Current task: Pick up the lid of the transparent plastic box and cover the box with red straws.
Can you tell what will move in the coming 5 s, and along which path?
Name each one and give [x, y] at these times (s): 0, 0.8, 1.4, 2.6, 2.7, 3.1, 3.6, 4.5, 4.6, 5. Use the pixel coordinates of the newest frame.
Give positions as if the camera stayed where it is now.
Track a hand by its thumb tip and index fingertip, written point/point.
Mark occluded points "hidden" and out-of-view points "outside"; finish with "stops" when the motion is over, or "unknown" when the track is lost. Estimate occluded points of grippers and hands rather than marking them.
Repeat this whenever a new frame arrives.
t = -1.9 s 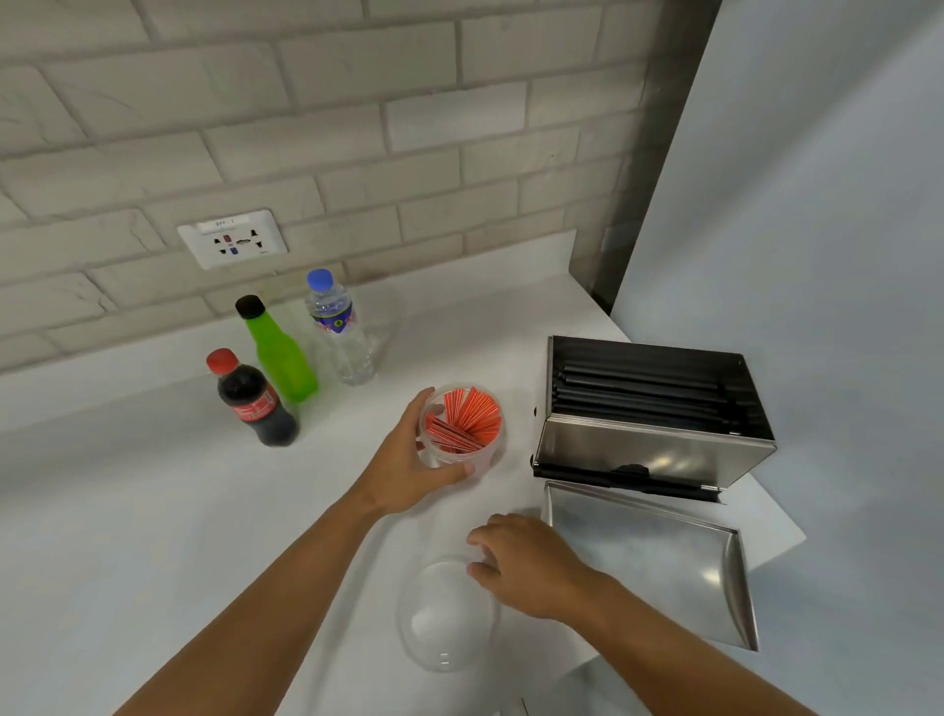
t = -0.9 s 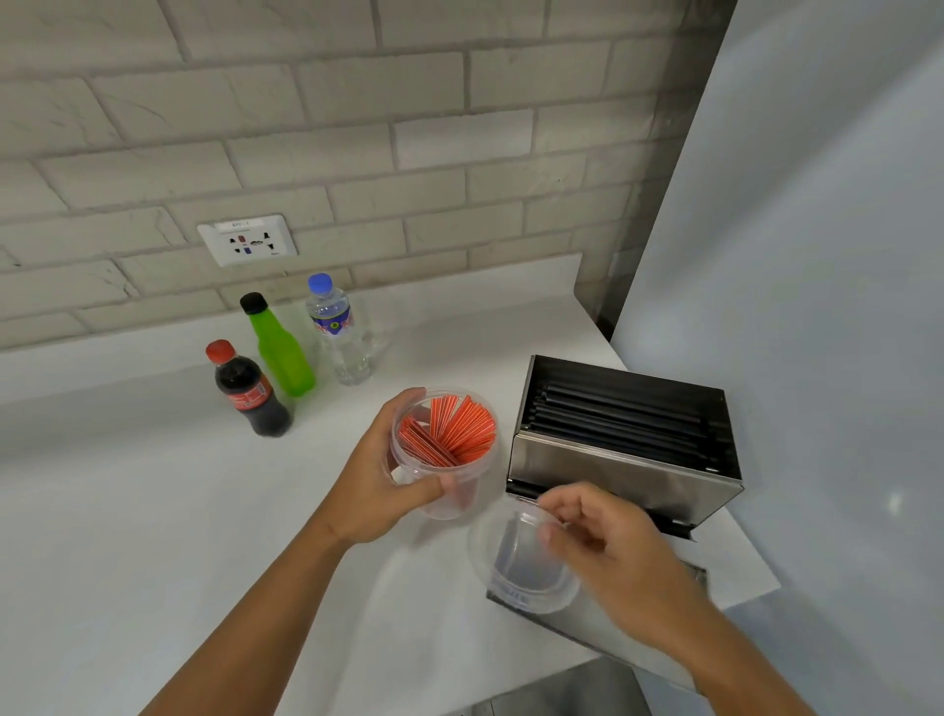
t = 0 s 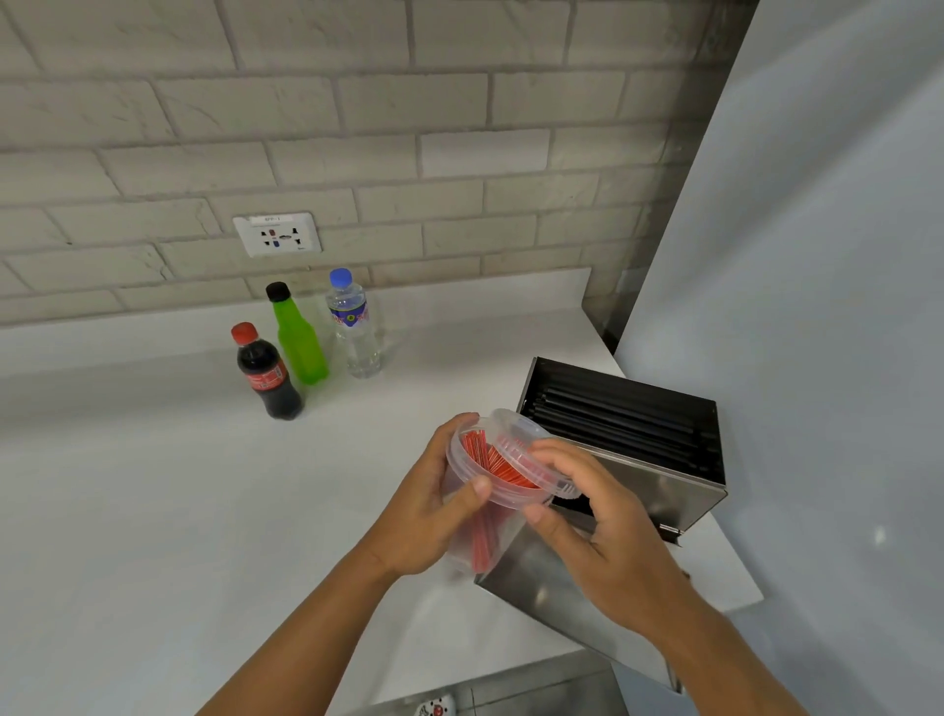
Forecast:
clear plastic container of red straws: [487, 502] [503, 497] [523, 496] [551, 439] [545, 452] [535, 462] [533, 456] [542, 474] [542, 474] [555, 462]
round clear plastic lid: [528, 456] [526, 439] [541, 426] [591, 394] [586, 413] [579, 420] [580, 417] [587, 433] [586, 433] [584, 411]
left hand: [496, 471]/[481, 419] [495, 434]/[496, 378] [510, 407]/[528, 417] [512, 403]/[532, 405] [521, 419]/[533, 429] [512, 421]/[526, 433] [509, 420]/[520, 424] [513, 436]/[537, 443] [511, 434]/[535, 440] [510, 435]/[542, 446]
right hand: [530, 498]/[526, 449] [541, 481]/[533, 426] [566, 453]/[543, 416] [592, 436]/[594, 394] [582, 450]/[585, 413] [550, 434]/[556, 374] [556, 431]/[557, 368] [567, 437]/[559, 382] [564, 434]/[555, 382] [606, 436]/[614, 383]

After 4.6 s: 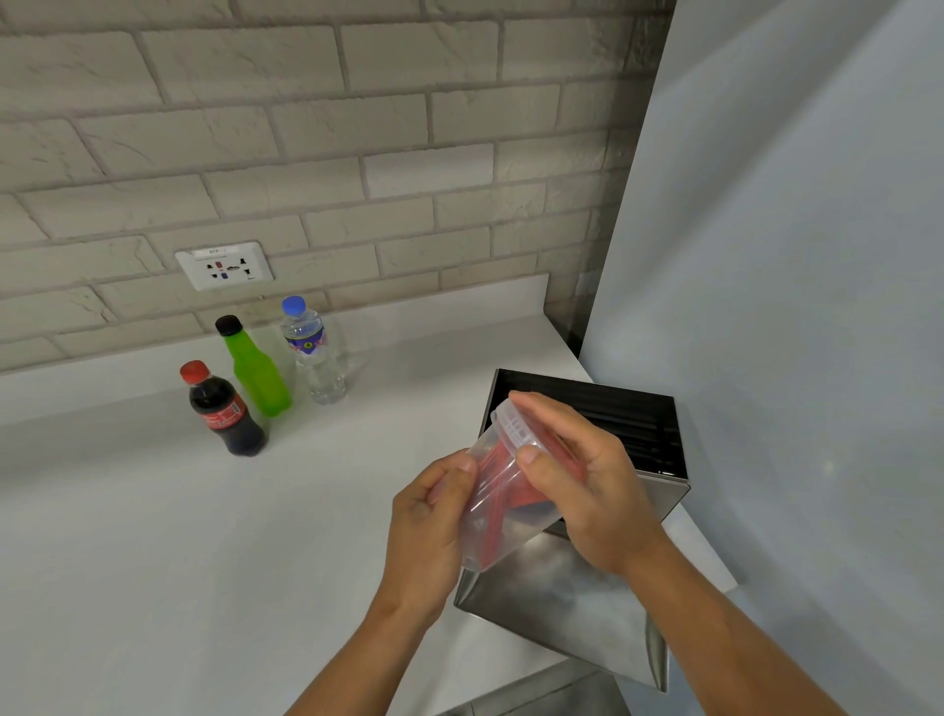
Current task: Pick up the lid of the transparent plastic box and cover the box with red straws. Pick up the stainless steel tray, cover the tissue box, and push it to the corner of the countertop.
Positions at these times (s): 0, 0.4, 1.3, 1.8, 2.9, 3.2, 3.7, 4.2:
clear plastic container of red straws: [503, 492] [516, 478] [527, 506] [509, 484] [393, 494] [373, 497] [376, 486] [376, 486]
round clear plastic lid: [540, 447] [539, 424] [527, 456] [515, 455] [390, 475] [370, 482] stops
left hand: [469, 455]/[496, 456] [469, 455]/[504, 461] [493, 448]/[507, 415] [467, 430]/[492, 404] [346, 455]/[363, 459] [330, 462]/[344, 462] [338, 447]/[344, 447] [458, 503]/[466, 501]
right hand: [519, 450]/[508, 398] [557, 450]/[568, 391] [573, 462]/[562, 423] [569, 421]/[528, 464] [422, 478]/[412, 478] [405, 490]/[394, 486] [454, 491]/[451, 480] [634, 548]/[632, 531]

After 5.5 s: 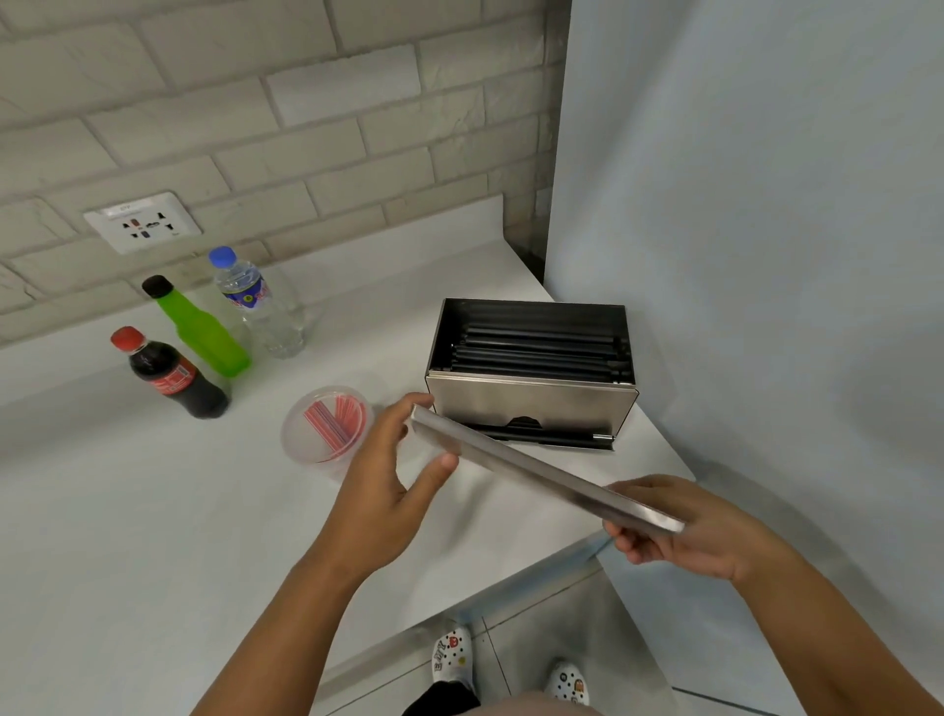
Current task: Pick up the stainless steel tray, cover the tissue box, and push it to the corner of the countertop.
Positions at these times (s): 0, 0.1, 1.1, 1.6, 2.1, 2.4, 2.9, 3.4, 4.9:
stainless steel tray cover: [543, 472] [541, 447] [533, 299] [522, 320] [520, 331] [523, 334] [529, 333] [534, 333] [536, 339]
left hand: [451, 450]/[437, 399] [444, 436]/[428, 395] [433, 291]/[438, 306] [452, 308]/[440, 344] [455, 321]/[444, 347] [455, 321]/[450, 320] [473, 366]/[453, 298] [487, 370]/[462, 301] [497, 356]/[497, 325]
right hand: [603, 496]/[595, 519] [614, 475]/[598, 489] [645, 275]/[644, 268] [599, 292]/[616, 336] [592, 322]/[586, 324] [593, 341]/[618, 308] [604, 367]/[618, 322] [594, 397]/[613, 325] [597, 373]/[594, 346]

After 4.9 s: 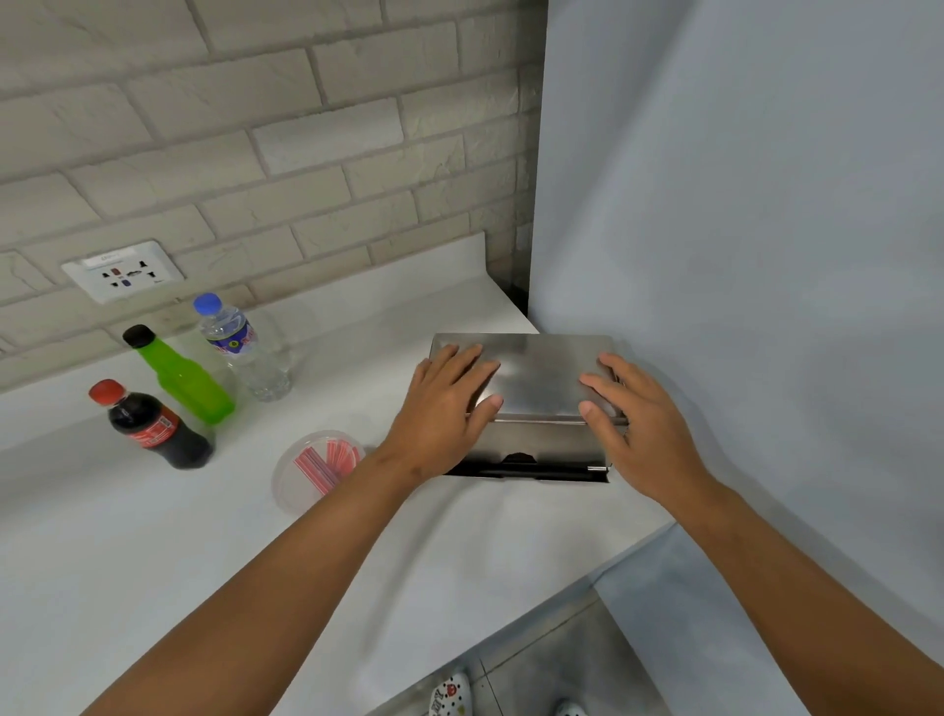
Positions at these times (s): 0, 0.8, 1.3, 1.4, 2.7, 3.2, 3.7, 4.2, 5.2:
stainless steel tray cover: [528, 376] [535, 377] [523, 376] [522, 376] [525, 406] [510, 404] [475, 345] [445, 284] [429, 249]
stainless steel dispenser box: [528, 433] [528, 433] [528, 433] [528, 433] [532, 471] [522, 462] [490, 398] [461, 334] [446, 297]
left hand: [491, 395]/[489, 363] [434, 379]/[433, 354] [440, 372]/[449, 342] [467, 369]/[471, 346] [503, 420]/[468, 382] [496, 458]/[432, 401] [462, 386]/[405, 343] [432, 316]/[385, 284] [418, 277]/[376, 249]
right hand: [590, 407]/[585, 381] [462, 361]/[454, 338] [511, 367]/[518, 358] [538, 366]/[554, 361] [562, 451]/[577, 363] [561, 441]/[568, 356] [517, 368]/[525, 303] [477, 304]/[487, 252] [460, 268]/[470, 223]

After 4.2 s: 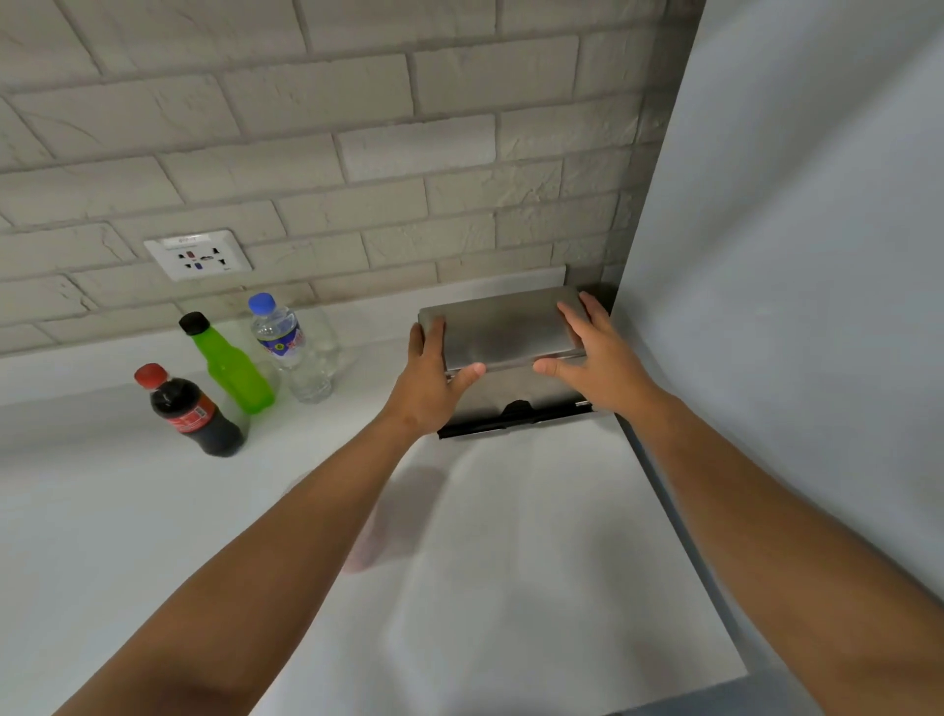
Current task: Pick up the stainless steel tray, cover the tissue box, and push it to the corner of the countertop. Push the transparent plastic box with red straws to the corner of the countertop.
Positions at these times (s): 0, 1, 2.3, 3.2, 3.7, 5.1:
clear plastic container of red straws: [356, 543] [356, 543] [356, 543] [322, 524] [326, 511] [373, 357]
round clear plastic lid: [317, 515] [317, 515] [317, 515] [309, 514] [313, 503] [367, 339]
stainless steel tray cover: [504, 328] [498, 282] stops
stainless steel dispenser box: [512, 384] [506, 335] stops
left hand: [482, 363]/[440, 316] [478, 313]/[441, 273] [421, 510]/[423, 467] [283, 560]/[295, 484] [275, 545]/[293, 468] [342, 363]/[335, 329]
right hand: [535, 361]/[559, 301] [527, 311]/[549, 261] [503, 513]/[498, 465] [334, 551]/[352, 490] [320, 553]/[355, 481] [371, 361]/[383, 326]

